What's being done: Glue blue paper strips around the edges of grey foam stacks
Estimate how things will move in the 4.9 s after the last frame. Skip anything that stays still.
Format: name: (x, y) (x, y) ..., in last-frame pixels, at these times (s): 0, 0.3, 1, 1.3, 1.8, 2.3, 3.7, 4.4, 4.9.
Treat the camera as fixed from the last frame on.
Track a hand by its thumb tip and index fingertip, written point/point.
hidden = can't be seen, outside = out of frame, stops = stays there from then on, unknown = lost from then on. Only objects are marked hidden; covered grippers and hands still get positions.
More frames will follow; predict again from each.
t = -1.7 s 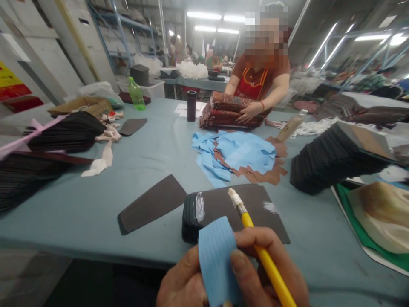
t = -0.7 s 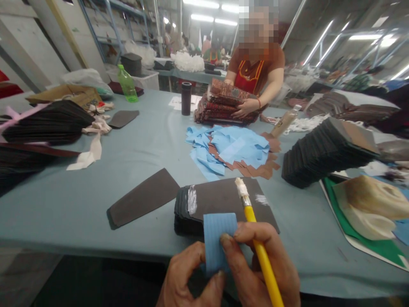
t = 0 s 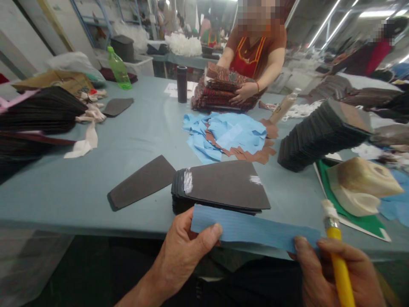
blue paper strip: (254, 231) (235, 235) (239, 222) (225, 182) (205, 186) (208, 183) (204, 183) stops
yellow-handled glue brush: (338, 260) (349, 263) (280, 212) (251, 167) (214, 165) stops
left hand: (223, 224)/(215, 231) (242, 234)/(233, 242) (230, 231)/(229, 228) (223, 223)/(223, 201) (218, 219)/(219, 200) (215, 216)/(218, 201) (217, 218)/(220, 200) (215, 218)/(216, 203) (206, 217)/(208, 204)
right hand: (295, 239)/(312, 244) (295, 235)/(311, 239) (250, 201)/(262, 206) (224, 168)/(236, 168) (196, 175)/(202, 173) stops

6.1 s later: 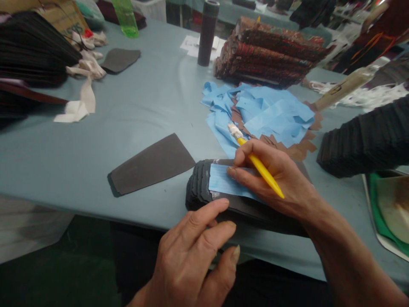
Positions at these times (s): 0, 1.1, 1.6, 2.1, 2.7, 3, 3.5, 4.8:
blue paper strip: (242, 187) (252, 189) (252, 189) (249, 190) stops
left hand: (224, 239)/(233, 230) (232, 238)/(239, 225) (231, 238)/(237, 227) (232, 237)/(239, 227) (232, 237)/(238, 227) (233, 239)/(239, 228) (233, 238)/(239, 229) (234, 243)/(240, 235)
right hand: (230, 170)/(238, 172) (231, 171)/(246, 167) (230, 172)/(246, 168) (225, 172)/(241, 168) (224, 172)/(240, 167) (223, 172)/(237, 167) (225, 171)/(237, 166) (222, 174)/(234, 167)

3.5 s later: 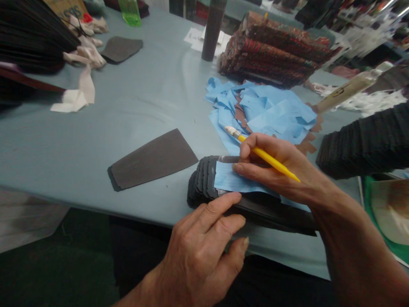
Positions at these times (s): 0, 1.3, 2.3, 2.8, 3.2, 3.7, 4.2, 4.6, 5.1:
blue paper strip: (255, 186) (255, 186) (256, 186) (253, 186) (253, 186) (253, 176) stops
yellow-handled glue brush: (263, 154) (261, 154) (263, 153) (262, 154) (263, 155) (270, 167) (269, 172) (267, 170) (267, 168)
left hand: (238, 234)/(245, 226) (240, 240)/(246, 231) (221, 185)/(226, 163) (219, 183)/(225, 166) (221, 186)/(224, 167) (222, 188)/(222, 170) (222, 188)/(220, 169) (222, 189)/(221, 169) (223, 188)/(224, 169)
right hand: (232, 167)/(244, 163) (229, 171)/(241, 165) (229, 172)/(244, 165) (227, 172)/(243, 164) (228, 173)/(242, 162) (233, 183)/(245, 171) (237, 183)/(246, 176) stops

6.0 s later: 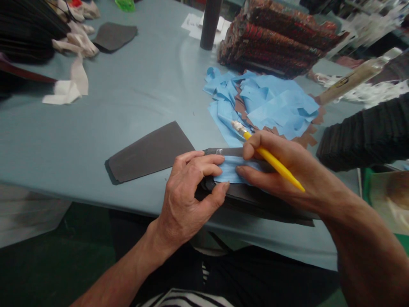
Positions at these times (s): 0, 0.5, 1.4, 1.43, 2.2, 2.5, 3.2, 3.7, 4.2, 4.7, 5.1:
blue paper strip: (252, 165) (253, 164) (253, 164) (253, 164) (252, 164) (252, 165) (243, 170) stops

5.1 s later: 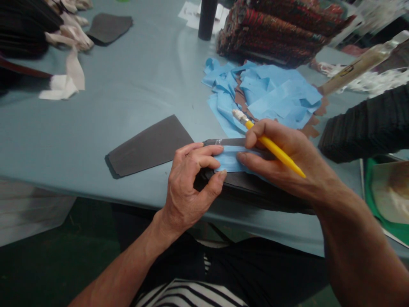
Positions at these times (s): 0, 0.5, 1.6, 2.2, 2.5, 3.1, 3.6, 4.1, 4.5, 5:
blue paper strip: (243, 159) (244, 158) (252, 155) (254, 156) (260, 160) (268, 159) (266, 159) (265, 160) (271, 161) (268, 160)
yellow-handled glue brush: (269, 144) (270, 144) (268, 143) (274, 143) (301, 140) (346, 141) (341, 148) (335, 153) stops
left hand: (224, 171)/(220, 170) (224, 170)/(220, 169) (220, 168)/(219, 168) (215, 167)/(217, 168) (215, 168)/(216, 169) (213, 167)/(212, 165) (212, 167)/(213, 164) (211, 166)/(215, 162) (214, 164)/(223, 163) (215, 163)/(223, 161)
right hand: (240, 156)/(250, 151) (241, 155)/(251, 150) (240, 153)/(248, 152) (240, 151)/(251, 152) (260, 149)/(269, 147) (306, 145)/(314, 145) (303, 151)/(316, 153) (299, 152)/(309, 155) stops

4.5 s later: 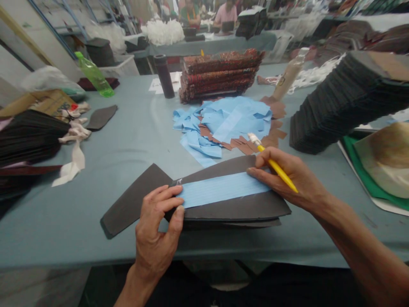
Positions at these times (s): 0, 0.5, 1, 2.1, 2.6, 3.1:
yellow-handled glue brush: (273, 164) (273, 163) (275, 163) (282, 165) (283, 168) (310, 164)
right hand: (250, 171)/(259, 171) (250, 170)/(259, 169) (252, 169)/(260, 169) (268, 168)/(265, 169) (267, 170)/(267, 172) (285, 165)/(289, 166)

